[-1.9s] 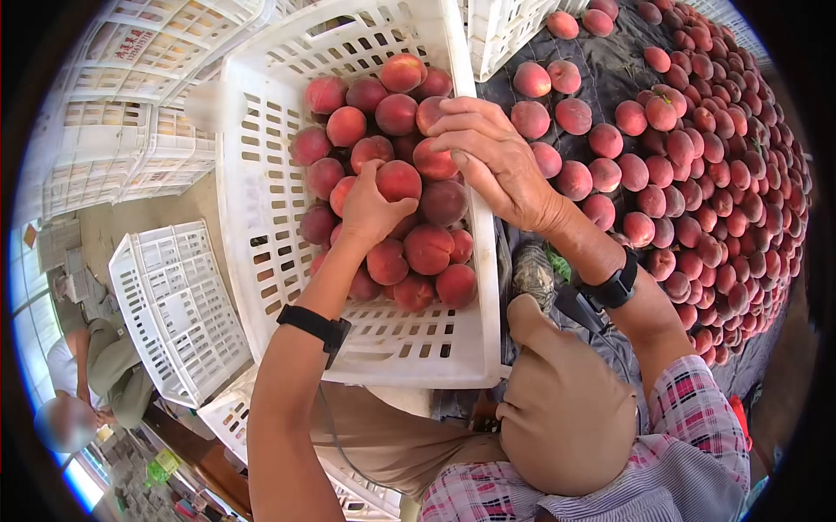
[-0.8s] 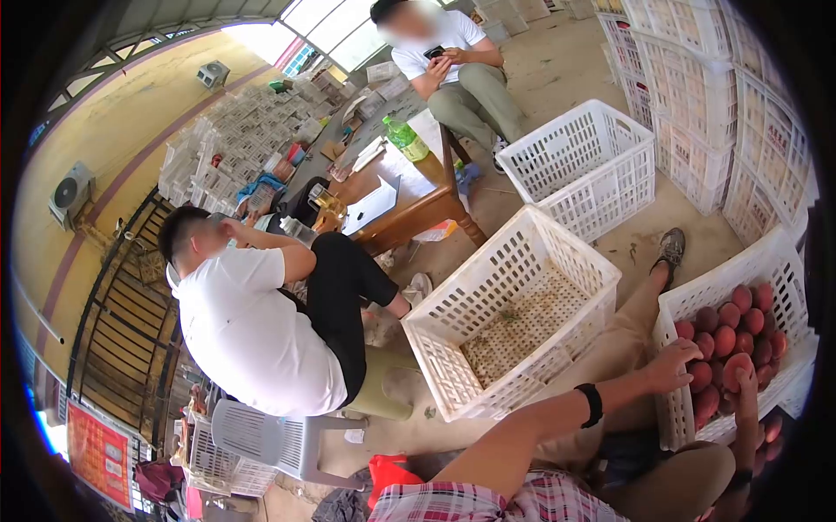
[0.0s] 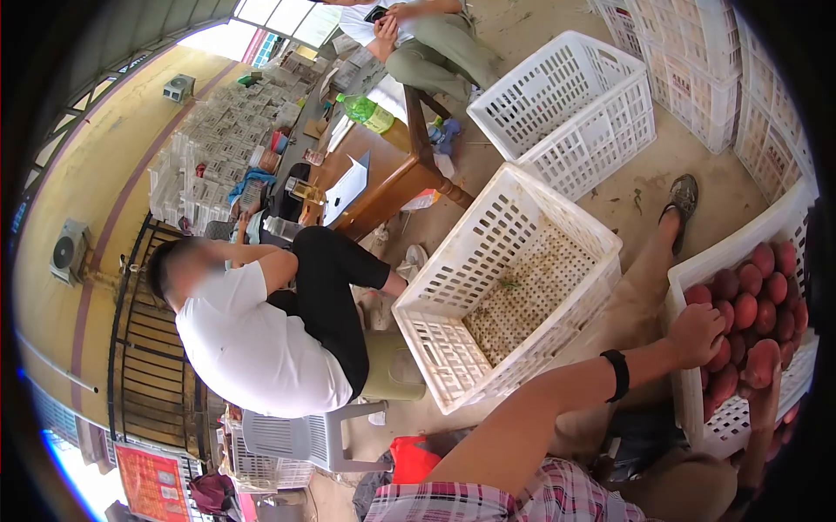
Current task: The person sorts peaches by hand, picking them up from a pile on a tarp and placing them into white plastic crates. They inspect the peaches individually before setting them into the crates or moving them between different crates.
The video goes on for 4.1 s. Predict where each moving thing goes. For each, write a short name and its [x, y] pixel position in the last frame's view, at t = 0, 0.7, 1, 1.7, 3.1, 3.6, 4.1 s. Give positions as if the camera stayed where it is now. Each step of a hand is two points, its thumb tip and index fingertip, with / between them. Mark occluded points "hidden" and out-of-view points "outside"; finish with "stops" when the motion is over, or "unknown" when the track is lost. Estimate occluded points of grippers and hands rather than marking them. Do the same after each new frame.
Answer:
pink-red peach: [762, 363] [778, 354] [774, 356] [763, 364] [748, 332] [638, 258] [624, 262]
left hand: [717, 341]/[714, 333] [716, 335]/[719, 329] [760, 349]/[756, 366] [750, 387]/[764, 339] [742, 320]/[750, 313] [608, 248]/[645, 235] [608, 262]/[614, 231]
right hand: [777, 362]/[761, 353] [795, 357]/[778, 335] [784, 370]/[784, 332] [760, 376]/[769, 344] [761, 400]/[780, 374] [751, 408]/[756, 405] [752, 407]/[755, 404]

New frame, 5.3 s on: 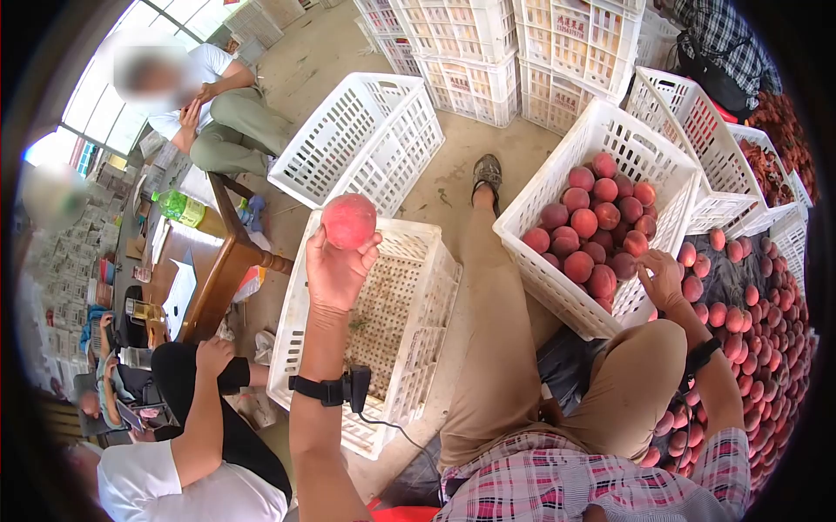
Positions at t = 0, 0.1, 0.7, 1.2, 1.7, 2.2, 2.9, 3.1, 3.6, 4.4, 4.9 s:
pink-red peach: [349, 221] [337, 203] [331, 155] hidden hidden hidden hidden hidden hidden hidden hidden
dark red peach: hidden hidden hidden hidden [694, 394] [694, 394] [694, 394] [695, 392] [717, 375] [647, 233] [611, 239]
left hand: [315, 226]/[350, 209] [308, 202]/[338, 190] [337, 156]/[345, 159] [565, 167]/[567, 175] [640, 284]/[635, 284] [629, 313]/[630, 307] [622, 311]/[618, 310] [622, 310]/[616, 309] [626, 311]/[625, 309] [653, 226]/[639, 228] [605, 239]/[595, 234]
right hand: [639, 269]/[642, 266] [640, 267]/[641, 265] [640, 266]/[641, 263] [647, 266]/[649, 267] [657, 351]/[650, 354] [679, 340]/[675, 340] [704, 401]/[703, 401] [688, 394]/[705, 391] [731, 383]/[714, 366] [694, 273]/[711, 239] [691, 318]/[697, 304]

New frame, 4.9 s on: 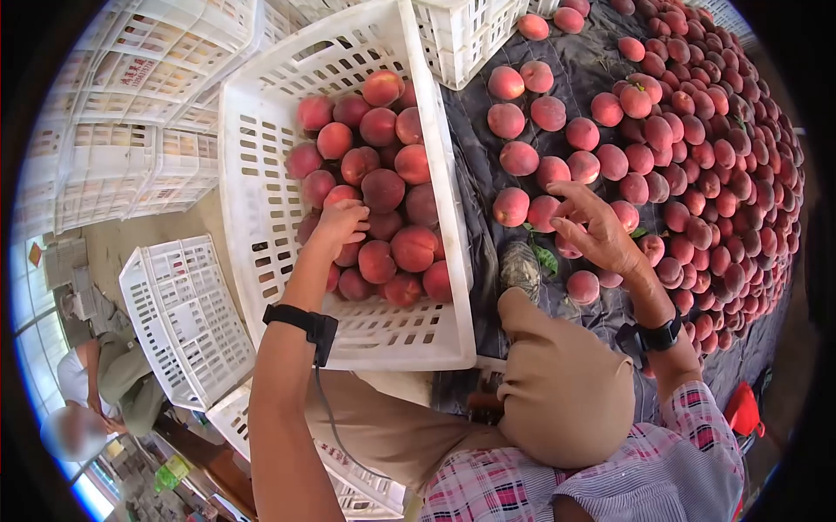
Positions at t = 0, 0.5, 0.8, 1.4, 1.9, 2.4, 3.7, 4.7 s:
left hand: [370, 209]/[364, 203] [391, 208]/[375, 166] [380, 206]/[386, 163] [389, 208]/[373, 172] [372, 158]/[351, 169] [374, 154]/[334, 158] [421, 183]/[402, 168] [444, 236]/[404, 204]
right hand: [557, 225]/[553, 191] [547, 250]/[541, 219] [543, 252]/[539, 223] [536, 264]/[534, 237] [539, 272]/[538, 250] [535, 267]/[534, 245] [567, 294]/[572, 283] [648, 198]/[668, 181]

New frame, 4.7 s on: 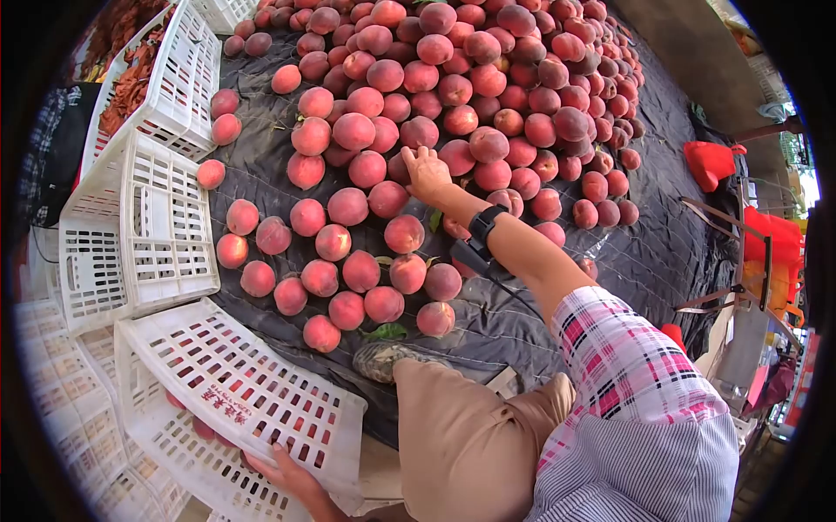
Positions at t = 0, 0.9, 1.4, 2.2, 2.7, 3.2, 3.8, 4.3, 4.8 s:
dusky red peach: [405, 167] [370, 241] [295, 315] [250, 503] [315, 469] [316, 461] [282, 439] hidden hidden
left hand: [271, 446]/[243, 443] [274, 445]/[244, 439] [269, 451]/[225, 441] [241, 508]/[232, 481] [323, 480]/[303, 446] [330, 467]/[307, 444] [304, 450]/[263, 427] [305, 436]/[281, 422] [297, 427]/[278, 417]
right hand: [408, 188]/[407, 151] [385, 209]/[355, 229] [302, 285]/[280, 294] [338, 390]/[331, 369] [357, 381]/[355, 362] [365, 376]/[364, 359] [370, 372]/[368, 356] [380, 358]/[377, 342] [371, 284]/[369, 267]

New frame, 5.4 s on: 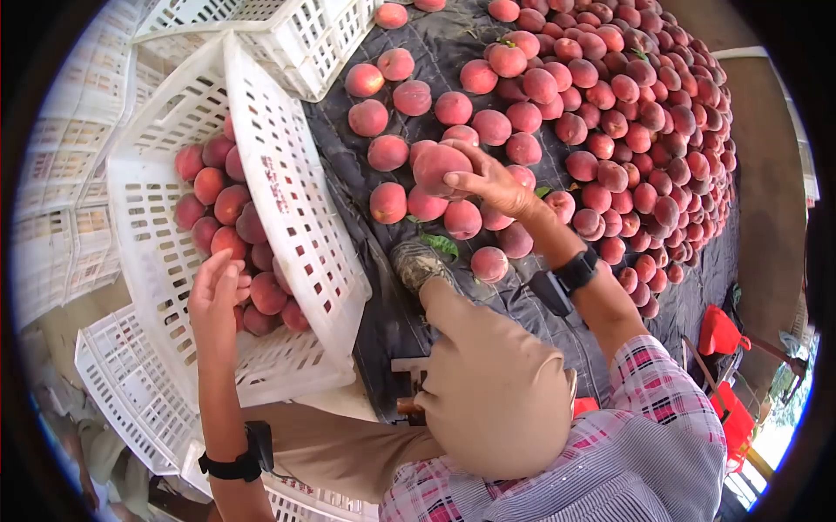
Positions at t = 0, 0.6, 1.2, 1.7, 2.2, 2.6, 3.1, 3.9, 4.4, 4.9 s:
red peach: [440, 170] [269, 314] [298, 306] hidden hidden hidden [294, 313] stops
red and yellow peach: [460, 137] [460, 137] [460, 137] [460, 137] [460, 137] [458, 141] [417, 170] [263, 329] stops
left hand: [231, 267]/[229, 251] [263, 303]/[270, 292] [313, 322]/[276, 298] [305, 319]/[288, 285] [299, 335]/[279, 303] [296, 335]/[283, 313] [283, 324]/[253, 281] [268, 340]/[245, 313] [264, 337]/[248, 318] [261, 342]/[238, 317]
right hand: [447, 179]/[440, 147] [376, 209]/[363, 175] [450, 250]/[446, 229] [523, 181]/[536, 168] [507, 153]/[535, 135] [454, 154]/[447, 141] [447, 135]/[399, 160] [410, 227]/[401, 220] [435, 256]/[431, 246] [404, 166]/[409, 138]

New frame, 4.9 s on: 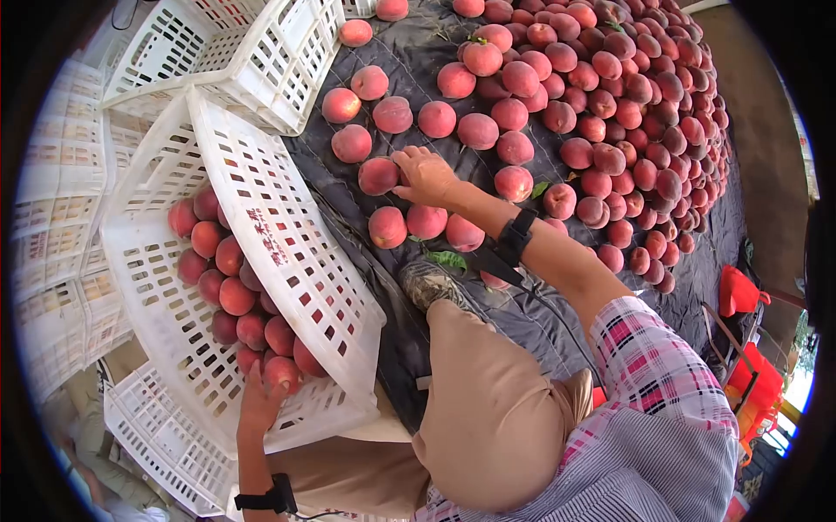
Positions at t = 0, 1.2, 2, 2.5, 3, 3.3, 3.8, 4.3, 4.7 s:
dusky pink peach: [410, 170] [226, 374] [257, 383] stops
large red peach: [387, 227] [387, 227] [387, 227] [387, 227] [341, 216] [252, 372] [282, 386] [283, 385] [291, 381]
left hand: [284, 384]/[258, 363] [223, 372]/[215, 362] [273, 402]/[240, 371] [258, 405]/[227, 379] [224, 407]/[222, 374] [235, 409]/[229, 358] [275, 412]/[264, 368] [285, 404]/[271, 370] [297, 407]/[268, 364]
right hand: [395, 189]/[395, 160] [287, 263]/[279, 243] [406, 247]/[398, 245] [401, 242]/[385, 209] [322, 277]/[301, 187] [267, 409]/[201, 362] [376, 266]/[364, 240] [387, 270]/[378, 249] [392, 269]/[386, 249]

